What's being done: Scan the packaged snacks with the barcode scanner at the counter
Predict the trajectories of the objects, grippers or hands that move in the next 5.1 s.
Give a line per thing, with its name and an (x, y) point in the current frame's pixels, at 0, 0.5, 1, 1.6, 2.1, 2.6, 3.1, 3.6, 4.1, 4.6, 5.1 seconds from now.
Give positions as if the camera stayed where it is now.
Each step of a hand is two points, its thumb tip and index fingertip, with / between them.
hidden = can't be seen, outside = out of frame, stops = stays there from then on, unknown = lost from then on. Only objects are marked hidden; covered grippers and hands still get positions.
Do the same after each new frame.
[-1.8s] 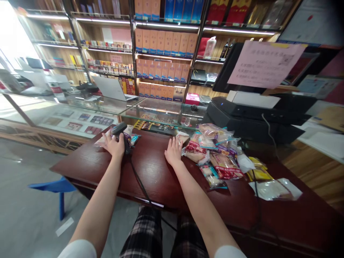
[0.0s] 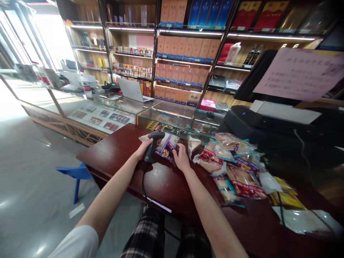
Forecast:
purple and clear snack bag: (168, 145) (172, 142) (181, 136) (175, 143) (177, 141) (178, 141) (211, 130) (217, 136) (217, 140) stops
left hand: (153, 138)/(158, 140) (154, 138)/(160, 141) (151, 136)/(157, 140) (155, 140)/(160, 144) (156, 140)/(160, 143) (155, 139)/(160, 143) (153, 138)/(157, 141) (153, 138)/(157, 141) (154, 138)/(158, 141) (153, 138)/(158, 141) (157, 141)/(163, 145)
right hand: (175, 151)/(175, 144) (174, 151)/(176, 144) (183, 148)/(187, 138) (175, 150)/(175, 144) (176, 150)/(176, 144) (177, 150)/(177, 143) (202, 142)/(200, 136) (194, 145)/(191, 138) (179, 153)/(179, 150) (191, 143)/(187, 144) (189, 144)/(186, 144)

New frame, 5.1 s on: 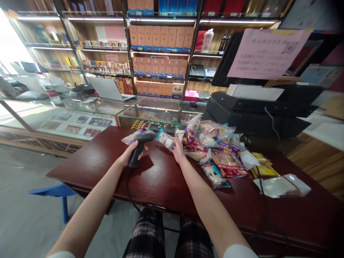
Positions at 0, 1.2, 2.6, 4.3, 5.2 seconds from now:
black barcode scanner: (140, 146) (140, 146) hidden (133, 142) (139, 147)
purple and clear snack bag: (134, 136) (134, 136) (134, 136) (157, 142) (163, 137)
small blue-edged snack packet: (166, 140) (178, 127) (209, 126) stops
right hand: (174, 137)/(171, 138) (179, 134)/(177, 128) (167, 146)/(163, 142) (164, 143)/(168, 144) (174, 140)/(178, 139)

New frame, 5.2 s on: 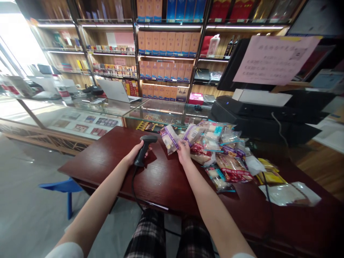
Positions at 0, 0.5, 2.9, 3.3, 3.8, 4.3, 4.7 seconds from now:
black barcode scanner: (145, 147) (144, 147) (183, 138) (197, 140) (198, 142) (195, 147) (195, 148)
purple and clear snack bag: (170, 138) (170, 138) (191, 149) (181, 143) (169, 128) (166, 124) (161, 122)
left hand: (144, 140)/(151, 146) (144, 139)/(150, 145) (171, 133)/(176, 134) (169, 142)/(156, 136) (158, 134)/(151, 135) (156, 130)/(162, 131) (156, 131)/(151, 129)
right hand: (178, 142)/(182, 141) (178, 142)/(182, 141) (183, 145)/(184, 140) (199, 141)/(195, 141) (193, 146)/(194, 144) (192, 146)/(192, 150) (192, 146)/(192, 150)

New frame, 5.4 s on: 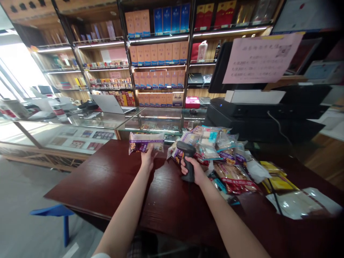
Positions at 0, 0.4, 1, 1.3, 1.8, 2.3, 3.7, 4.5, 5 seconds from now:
black barcode scanner: (188, 158) (183, 161) (183, 162) (183, 162) (184, 162) (184, 161) (186, 159) (189, 158) (189, 158)
purple and clear snack bag: (146, 143) (147, 143) (148, 143) (149, 143) (147, 140) (134, 149) (135, 152) (133, 151) (133, 151)
left hand: (154, 144)/(150, 144) (152, 144)/(150, 143) (152, 144)/(150, 144) (153, 144)/(151, 144) (151, 144)/(146, 144) (145, 149)/(131, 152) (150, 155)/(147, 151) (169, 157)/(168, 154) (158, 152)/(159, 152)
right hand: (184, 157)/(184, 161) (181, 158)/(177, 160) (180, 159)/(177, 163) (180, 159)/(177, 163) (180, 158)/(175, 160) (181, 158)/(178, 161) (183, 157)/(179, 159) (185, 155)/(183, 158) (186, 155)/(185, 159)

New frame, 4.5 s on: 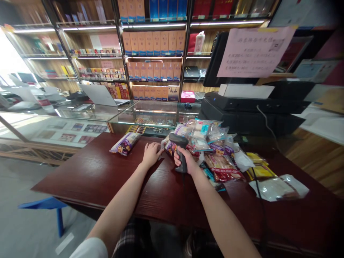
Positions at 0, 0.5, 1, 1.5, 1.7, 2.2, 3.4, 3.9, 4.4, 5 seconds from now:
clear-wrapped sandwich pastry: (163, 143) (159, 141) (157, 141) (151, 138) (146, 135) (148, 140) (153, 140) (153, 140) (146, 135) (139, 147)
left hand: (162, 149)/(161, 146) (151, 144)/(153, 145) (154, 149)/(154, 141) (148, 141)/(147, 141) (144, 136)/(147, 136) (144, 135)/(152, 136) (150, 139)/(157, 136) (151, 139)/(156, 137) (149, 141)/(141, 131) (152, 148)/(152, 143)
right hand: (177, 147)/(175, 149) (178, 147)/(177, 151) (177, 147)/(174, 149) (177, 147)/(175, 150) (177, 147)/(178, 151) (178, 147)/(178, 152) (173, 150)/(171, 155) (173, 151)/(171, 156) (175, 148)/(175, 156) (175, 148)/(175, 156)

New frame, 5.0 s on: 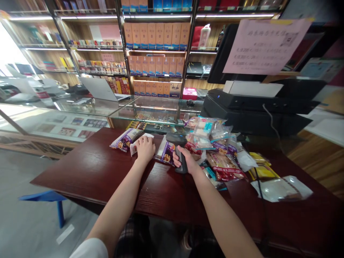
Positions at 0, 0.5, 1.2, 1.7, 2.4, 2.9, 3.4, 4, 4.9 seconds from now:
black barcode scanner: (180, 149) (181, 148) (182, 147) (182, 147) (180, 147) (181, 148) (180, 147) (181, 148) (186, 144)
purple and clear snack bag: (166, 152) (166, 152) (156, 143) (150, 140) (151, 135) (150, 135) (147, 136) (140, 140) (142, 141)
purple and clear snack bag: (125, 139) (125, 139) (125, 139) (125, 139) (125, 139) (125, 139) (125, 139) (114, 140) (116, 138)
clear-wrapped sandwich pastry: (140, 143) (131, 140) (131, 140) (131, 140) (131, 140) (131, 140) (131, 140) (127, 140) (128, 139)
left hand: (154, 145)/(153, 139) (150, 140)/(145, 133) (154, 145)/(154, 137) (155, 149)/(146, 137) (149, 145)/(148, 133) (148, 146)/(146, 133) (146, 145)/(145, 134) (149, 148)/(145, 140) (152, 144)/(150, 140)
right hand: (177, 146)/(177, 154) (179, 145)/(178, 153) (181, 143)/(176, 147) (180, 144)/(175, 147) (178, 144)/(175, 148) (178, 144)/(174, 148) (178, 144)/(174, 147) (177, 144)/(174, 147) (184, 140)/(179, 143)

